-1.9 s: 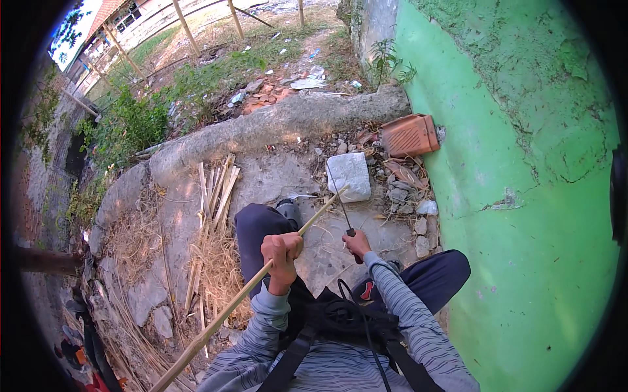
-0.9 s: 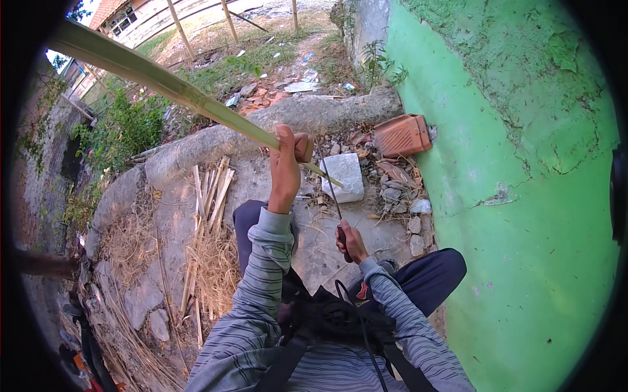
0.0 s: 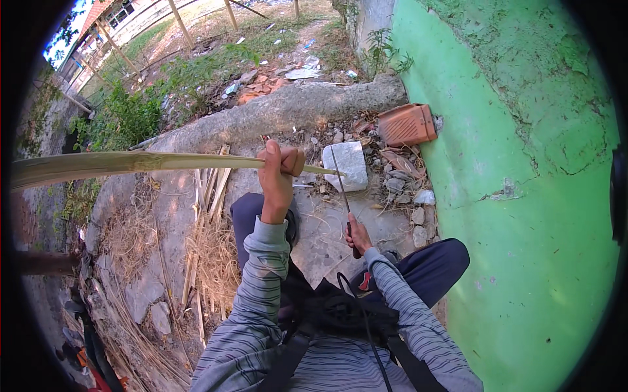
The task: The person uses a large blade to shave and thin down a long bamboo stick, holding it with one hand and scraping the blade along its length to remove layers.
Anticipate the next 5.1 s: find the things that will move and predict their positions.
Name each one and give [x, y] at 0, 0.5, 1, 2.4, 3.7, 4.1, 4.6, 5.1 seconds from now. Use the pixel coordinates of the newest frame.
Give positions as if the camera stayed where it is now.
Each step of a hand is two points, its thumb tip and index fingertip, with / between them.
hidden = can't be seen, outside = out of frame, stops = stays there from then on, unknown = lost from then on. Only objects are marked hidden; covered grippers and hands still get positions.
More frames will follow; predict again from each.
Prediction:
long bamboo stick: [221, 162] [225, 165] [225, 177] [266, 203] [266, 224] [267, 229] [335, 230] [338, 229]
machete with dark handle: [344, 196] [347, 196] [334, 193] [404, 155] [393, 170] [391, 172] [402, 156] [402, 157]
left hand: [265, 141]/[275, 170] [267, 143]/[278, 174] [264, 154]/[275, 181] [168, 202]/[197, 214] [288, 267]/[279, 255] [333, 226]/[327, 221] [340, 236]/[333, 233] [335, 236]/[330, 234]
right hand: [351, 213]/[349, 233] [351, 210]/[348, 230] [332, 228]/[338, 234] [386, 203]/[392, 201] [381, 216]/[386, 214] [382, 213]/[386, 210] [389, 206]/[392, 206] [386, 211]/[387, 213]

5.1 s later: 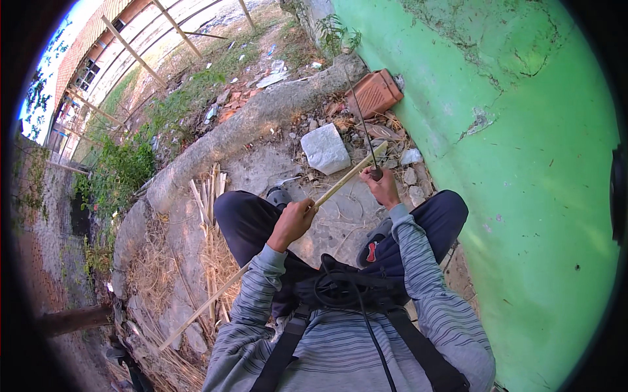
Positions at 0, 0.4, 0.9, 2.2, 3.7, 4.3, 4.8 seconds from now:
long bamboo stick: [318, 203] [308, 205] [302, 208] [300, 223] [330, 193] [336, 193] [344, 199]
machete with dark handle: [362, 121] [378, 120] [379, 121] [402, 116] [300, 195] [303, 201] [309, 208]
left hand: [317, 210]/[312, 209] [305, 212]/[302, 211] [300, 215]/[297, 217] [296, 230]/[294, 227] [321, 224]/[322, 224] [331, 225]/[328, 232] [337, 239]/[329, 242]
right hand: [362, 175]/[365, 177] [376, 168]/[378, 171] [373, 170]/[374, 167] [390, 159]/[392, 161] [334, 220]/[342, 216] [337, 225]/[344, 221] [345, 229]/[348, 226]

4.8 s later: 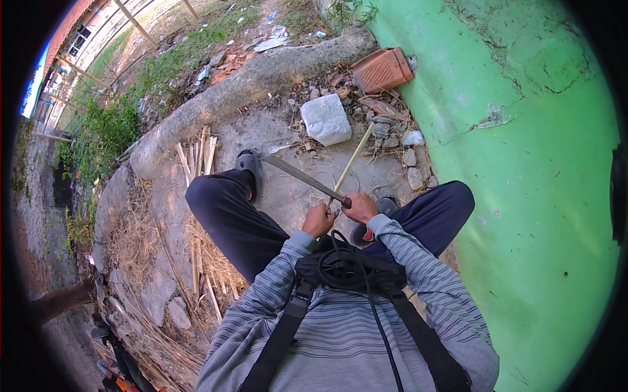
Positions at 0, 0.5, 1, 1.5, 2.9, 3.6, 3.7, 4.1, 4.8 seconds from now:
long bamboo stick: [345, 173] [342, 174] [341, 181] [343, 180] [342, 188] stops
machete with dark handle: [308, 179] [314, 175] [328, 164] [330, 158] [343, 149] [332, 150] [318, 170] [342, 142] [345, 141]
left hand: [335, 215]/[326, 216] [330, 213]/[326, 214] [329, 217]/[325, 217] [329, 221]/[323, 220] [324, 236]/[317, 235] [320, 238]/[312, 237] [319, 237]/[311, 236] [319, 241]/[310, 239] [315, 240]/[306, 240]
right hand: [345, 204]/[348, 201] [351, 201]/[354, 199] [355, 195]/[358, 193] [361, 186]/[364, 187] [370, 179]/[372, 178] [368, 175]/[370, 174] [361, 182]/[363, 180] [378, 166]/[380, 164] [385, 162]/[387, 160]

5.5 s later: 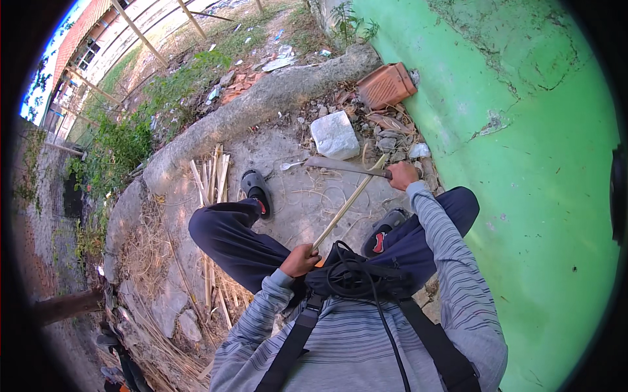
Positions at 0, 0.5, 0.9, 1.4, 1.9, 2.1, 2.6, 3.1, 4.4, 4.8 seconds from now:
long bamboo stick: [343, 210] [330, 186] [300, 189] [333, 183] [333, 187] [337, 188] [336, 189] [337, 187] stops
machete with dark handle: [348, 167] [389, 154] [366, 186] [328, 168] [314, 200] [321, 192] [318, 195] [317, 190] [315, 194] [310, 188]
left hand: [320, 257]/[311, 258] [316, 228]/[307, 239] [300, 195]/[302, 210] [327, 205]/[324, 220] [334, 219]/[324, 228] [337, 223]/[327, 229] [333, 227]/[326, 230] [332, 228]/[324, 230] stops
right hand: [392, 177]/[394, 175] [392, 174]/[398, 176] [364, 202]/[372, 208] [358, 200]/[362, 199] [352, 220]/[354, 217] [355, 215]/[357, 213] [354, 216]/[356, 214] [352, 215]/[354, 214] [352, 212]/[354, 210] [348, 208]/[351, 206]

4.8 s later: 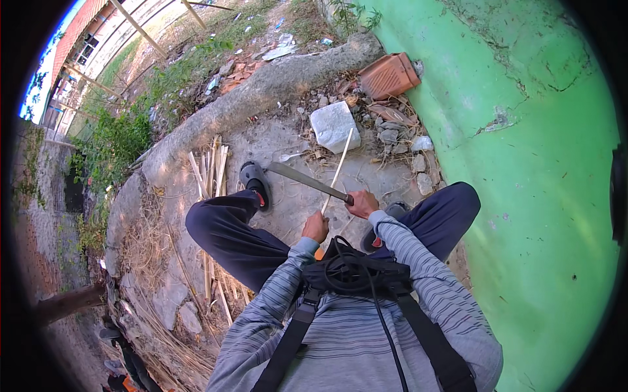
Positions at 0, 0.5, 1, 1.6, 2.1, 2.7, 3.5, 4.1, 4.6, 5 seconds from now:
long bamboo stick: [336, 176] [331, 184] [325, 186] [319, 177] [313, 174] [310, 176] [280, 190] [257, 200] [271, 175] [308, 159]
machete with dark handle: [310, 181] [313, 174] [320, 146] [300, 154] [299, 127] [305, 96] [267, 123] [273, 99] [365, 153] [368, 166]
left hand: [328, 221]/[320, 221] [321, 231]/[313, 231] [309, 240]/[299, 240] [304, 235]/[293, 236] [299, 240]/[290, 242] [294, 249]/[286, 251] [282, 266]/[273, 271] [269, 272]/[262, 279] [267, 226]/[268, 239] [307, 181]/[308, 188]
right hand: [349, 203]/[352, 200] [351, 196]/[355, 194] [355, 177]/[359, 173] [351, 169]/[352, 160] [354, 150]/[357, 142] [358, 129]/[360, 123] [321, 126]/[327, 123] [324, 125]/[328, 121] [367, 179]/[373, 183] [367, 180]/[369, 194]

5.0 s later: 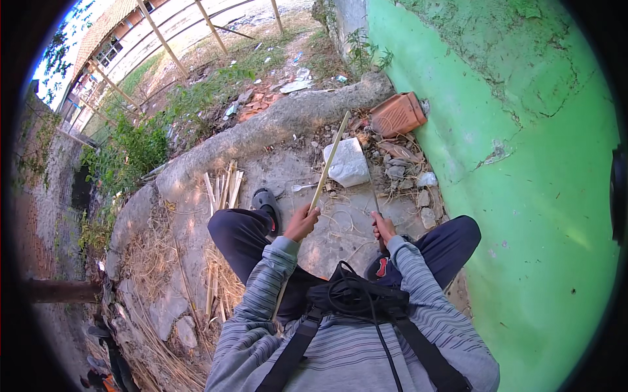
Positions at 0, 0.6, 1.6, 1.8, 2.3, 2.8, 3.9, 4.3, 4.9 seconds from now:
long bamboo stick: [320, 188] [331, 204] [341, 213] [339, 206] [348, 216] [346, 201] [337, 205] stops
machete with dark handle: [375, 198] [327, 196] [345, 193] [322, 207] [342, 194] [326, 195] [320, 209] [320, 214] [322, 214]
left hand: [318, 208]/[319, 214] [325, 218]/[330, 227] [331, 230]/[330, 238] [328, 228]/[326, 237] [339, 235]/[331, 247] [334, 226]/[328, 240] [335, 236]/[326, 245] [336, 242]/[327, 246] [334, 247]/[327, 245]
right hand: [373, 211]/[374, 224] [351, 221]/[359, 229] [358, 217]/[366, 224] [348, 231]/[358, 232] [364, 226]/[367, 226] [355, 226]/[349, 207] [347, 237]/[336, 222] stops

